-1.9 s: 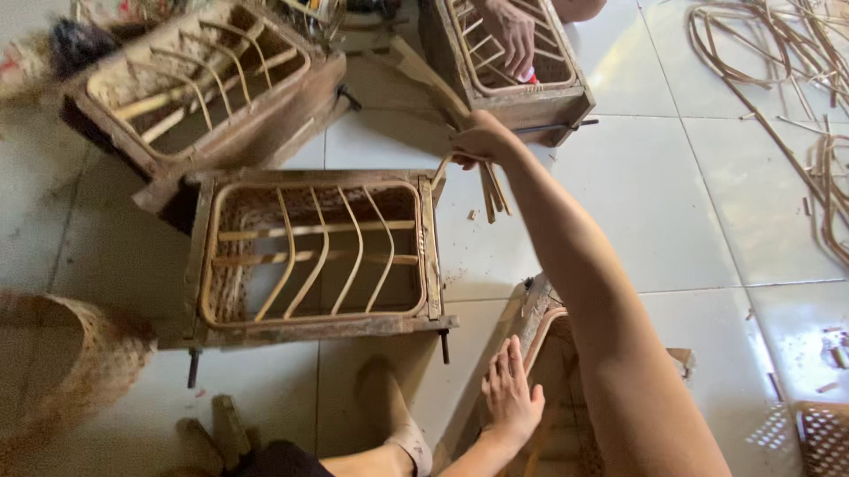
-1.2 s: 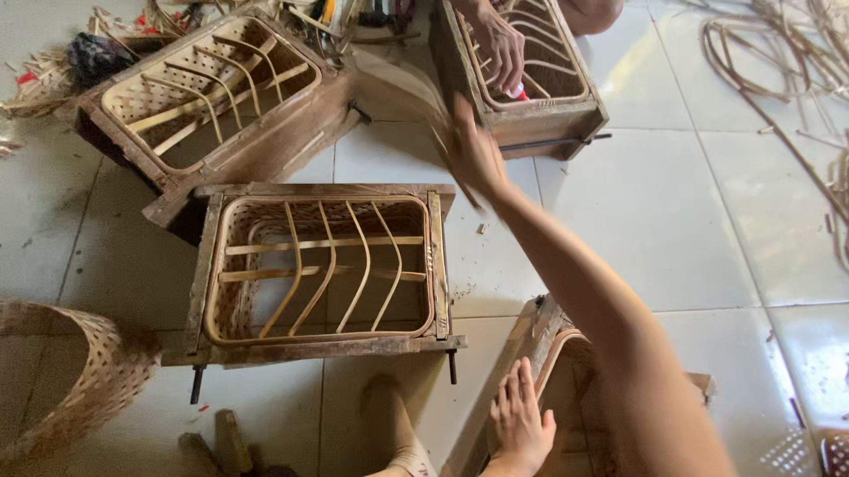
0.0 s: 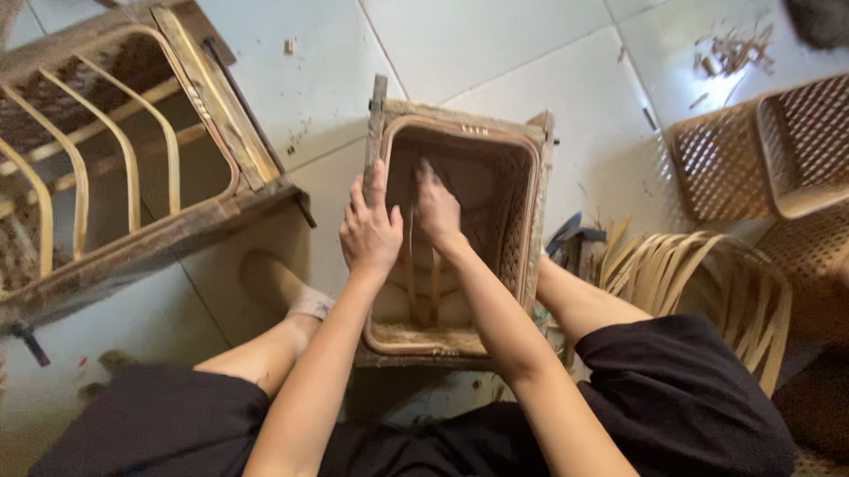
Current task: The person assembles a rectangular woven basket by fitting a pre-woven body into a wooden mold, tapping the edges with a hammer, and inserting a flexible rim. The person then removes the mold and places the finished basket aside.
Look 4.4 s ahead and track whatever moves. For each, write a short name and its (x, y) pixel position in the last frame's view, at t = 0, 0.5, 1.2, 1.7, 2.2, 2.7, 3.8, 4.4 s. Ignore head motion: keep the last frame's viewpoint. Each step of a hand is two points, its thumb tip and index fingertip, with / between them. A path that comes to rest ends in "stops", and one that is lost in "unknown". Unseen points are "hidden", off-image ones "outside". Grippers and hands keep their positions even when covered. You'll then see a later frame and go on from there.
wooden mold holding a woven basket: (454, 236) (468, 229) (474, 233) stops
pair of long bamboo strips: (423, 265) (474, 230) (619, 216) stops
bunch of short bent bamboo strips: (438, 272) (438, 272) (435, 263) (421, 292) (452, 270) (433, 264) (449, 294) (617, 242)
left hand: (400, 209)/(379, 162) (396, 188)/(375, 155) (403, 190)/(381, 162) (396, 191)/(375, 163) (395, 190)/(374, 162) (399, 192)/(377, 163) (398, 192)/(377, 164) (544, 368)/(491, 357)
right hand: (425, 203)/(433, 168) (492, 177)/(477, 177) (449, 244)/(451, 245) (424, 297)/(424, 292) (429, 283)/(427, 275) (428, 279)/(422, 272) (445, 301)/(440, 288) (588, 206)/(597, 190)

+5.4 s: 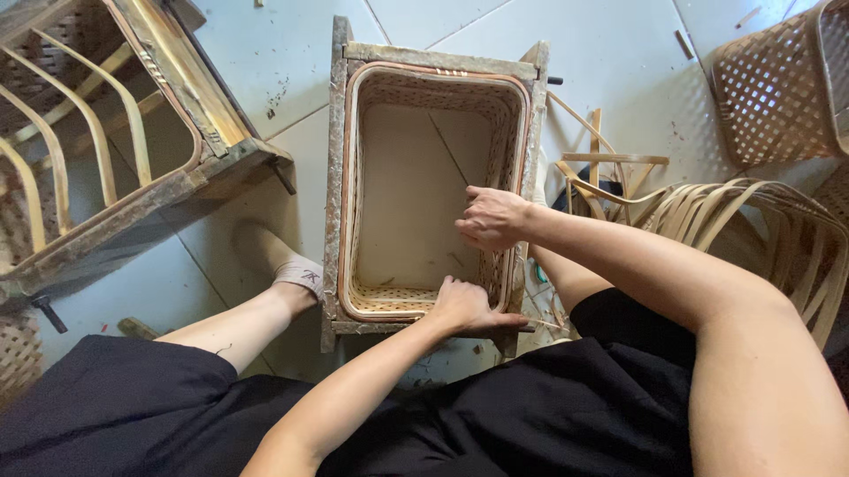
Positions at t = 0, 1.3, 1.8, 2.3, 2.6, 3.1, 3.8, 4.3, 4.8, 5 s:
wooden mold holding a woven basket: (432, 192) (432, 192) (432, 192) (432, 192) (432, 192) (432, 192) (361, 182) (370, 210) (376, 211) (377, 214)
rectangular bamboo rim hoop: (432, 193) (438, 193) (448, 195) (458, 203) (532, 137) (676, 68) (634, 88) stops
dark metal socket wrench: hidden hidden hidden hidden hidden hidden (557, 233) (562, 154) (533, 83) (495, 89)
left hand: (522, 323)/(471, 314) (419, 221)/(382, 181) (422, 213)/(392, 173) (440, 149)/(449, 117) (390, 192)/(408, 181) (343, 193)/(348, 191) (312, 7)/(308, 5) (305, 51)/(306, 32) (305, 57)/(304, 43) (307, 57)/(305, 45)
right hand: (462, 237)/(481, 231) (487, 306)/(489, 302) (476, 345)/(484, 322) (470, 367)/(474, 341) (679, 325)/(663, 296) (660, 158)/(666, 147) (529, 255)/(554, 243) (550, 170)/(560, 146) (510, 95)/(511, 82) (491, 102)/(494, 93)

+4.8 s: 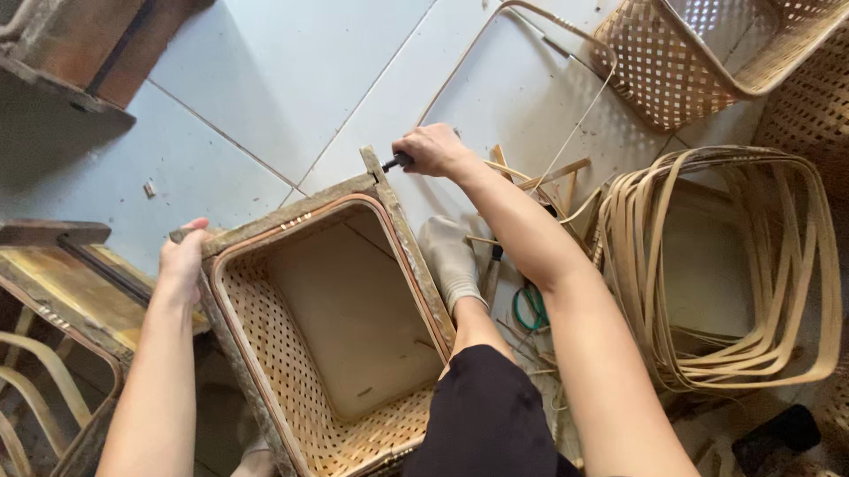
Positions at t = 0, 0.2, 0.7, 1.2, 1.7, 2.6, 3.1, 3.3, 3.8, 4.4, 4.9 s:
wooden mold holding a woven basket: (332, 338) (333, 340) (339, 352) (335, 341) (387, 310) (394, 356) (363, 361) (353, 363) (357, 378) (361, 371) (360, 360)
wooden mold with basket and bamboo braces: (60, 364) (60, 364) (60, 364) (60, 364) (19, 392) outside (7, 364) stops
dark metal socket wrench: (422, 151) (394, 169) (414, 182) (428, 183) hidden hidden hidden hidden hidden hidden (422, 169)
left hand: (207, 239)/(206, 223) (210, 238)/(208, 223) (223, 239)/(222, 221) (213, 235)/(192, 222) (147, 374)/(138, 347) (146, 264)/(110, 231) (237, 252)/(235, 235) (227, 274)/(225, 259) (222, 276)/(211, 262) (221, 274)/(209, 260) (220, 268)/(208, 256)
right hand: (406, 171)/(401, 159) (396, 181)/(395, 172) (403, 200)/(408, 192) (410, 183)/(412, 183) (418, 178)/(416, 170) (430, 202)/(431, 192) (401, 217)/(392, 203) (397, 205)/(389, 201) (394, 208)/(390, 188) (389, 205)/(390, 185) (371, 192)/(370, 170)

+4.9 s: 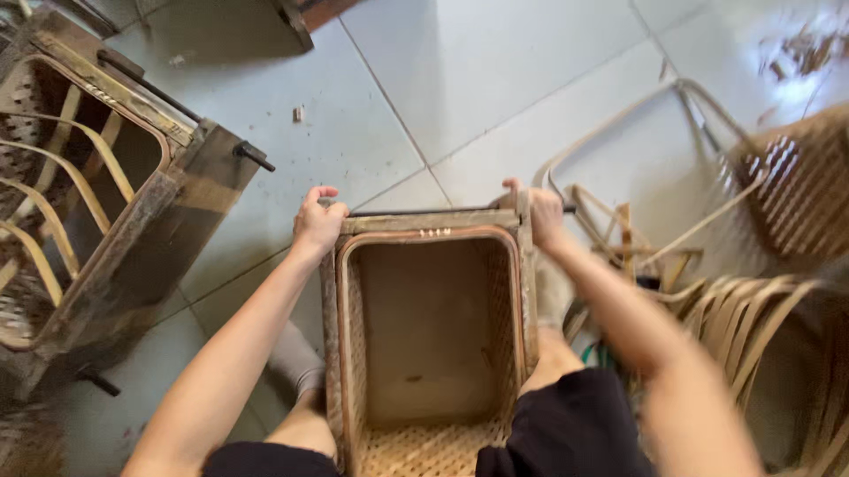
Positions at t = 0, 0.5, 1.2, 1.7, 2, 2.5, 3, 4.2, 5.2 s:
wooden mold holding a woven basket: (430, 351) (436, 343) (429, 335) (431, 346) (444, 345) (440, 325) stops
dark metal socket wrench: (554, 208) (559, 210) (552, 215) (552, 222) (559, 220) (563, 207) (562, 209) (565, 199) (501, 137)
left hand: (340, 212)/(330, 197) (340, 206)/(332, 190) (333, 208)/(320, 184) (338, 206)/(326, 185) (335, 210)/(321, 187) (334, 206)/(317, 179) (335, 193)/(317, 167) (338, 181)/(322, 158) (326, 191)/(327, 179)
right hand: (498, 207)/(504, 188) (516, 201)/(522, 191) (515, 225)/(520, 191) (520, 224)/(517, 200) (536, 255)/(537, 227) (544, 196)/(535, 192) (539, 193)/(533, 180) (546, 180)/(536, 169) (511, 165)/(501, 142)

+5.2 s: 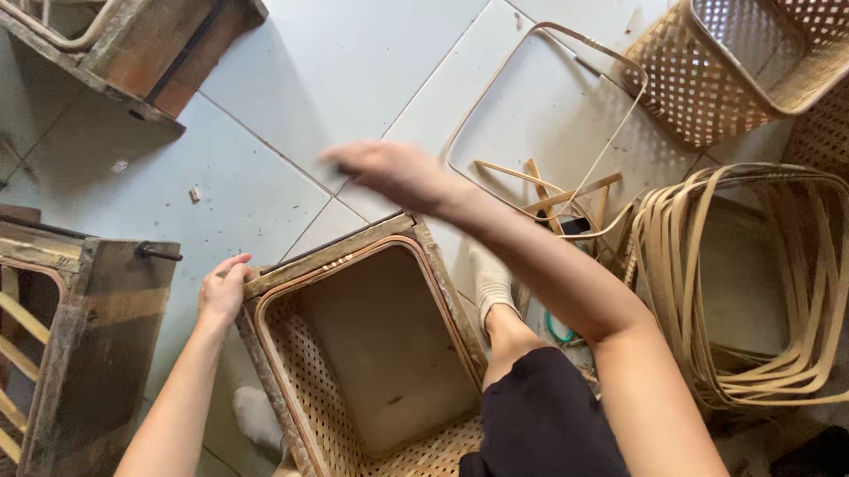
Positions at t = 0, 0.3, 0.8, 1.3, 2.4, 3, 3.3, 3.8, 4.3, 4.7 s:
wooden mold holding a woven basket: (369, 358) (364, 358) (367, 378) (347, 394) (347, 394) (347, 394) (351, 384) (352, 383) (346, 400) (362, 375)
dark metal socket wrench: (350, 167) (288, 232) (329, 232) (458, 271) (604, 456) (547, 450) (514, 419) (526, 419) (521, 440) (537, 430)
left hand: (243, 269)/(245, 256) (245, 268)/(251, 260) (246, 270)/(252, 262) (305, 412)/(274, 371) outside/(284, 441) (326, 471)/(311, 470) outside/(309, 475) (323, 473)/outside outside/(301, 458) (323, 464)/(302, 452)
right hand: (374, 187)/(350, 172) (317, 238)/(298, 227) (335, 231)/(317, 221) (442, 282)/(444, 257) (522, 400)/(521, 368) (533, 433)/(526, 413) (500, 422)/(498, 403) (501, 423)/(495, 399) (500, 411)/(493, 395) (506, 411)/(498, 395)

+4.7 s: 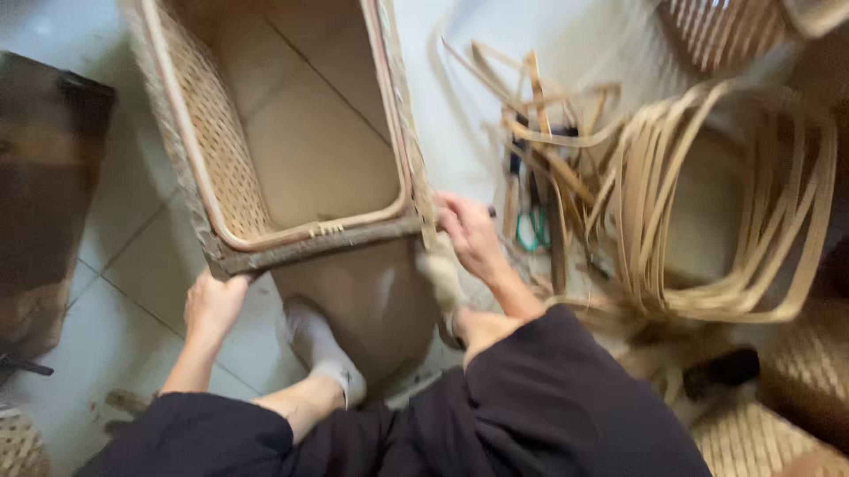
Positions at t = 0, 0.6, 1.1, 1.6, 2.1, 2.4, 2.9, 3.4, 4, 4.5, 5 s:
wooden mold holding a woven basket: (285, 119) (280, 114) (278, 117) (283, 115) (278, 121) (273, 126) (280, 130) (273, 120) (255, 123) (249, 148) (234, 148)
dark metal socket wrench: (468, 216) (484, 214) (484, 217) (476, 226) (513, 213) (513, 213) (513, 213) (513, 213) (513, 213) hidden hidden
wooden-handled knife: (512, 179) (512, 179) (512, 179) (512, 179) (512, 179) (512, 179) (512, 179) (512, 179) (492, 226) (367, 267) (326, 262)
left hand: (246, 279)/(225, 273) (246, 283)/(219, 270) (247, 284)/(224, 271) (247, 283)/(224, 276) (259, 291)/(248, 262) (270, 306)/(252, 268) (277, 298)/(250, 258) (243, 264)/(252, 242) (246, 260)/(252, 244) (253, 269)/(261, 258) (265, 272)/(256, 266)
right hand: (442, 220)/(436, 209) (444, 221)/(436, 211) (446, 218)/(438, 211) (451, 234)/(444, 215) (423, 264)/(435, 199) (429, 242)/(431, 215) (436, 242)/(436, 224) (500, 230)/(502, 215) (501, 270)/(492, 254) (403, 297)/(387, 264) (328, 275)/(315, 255)

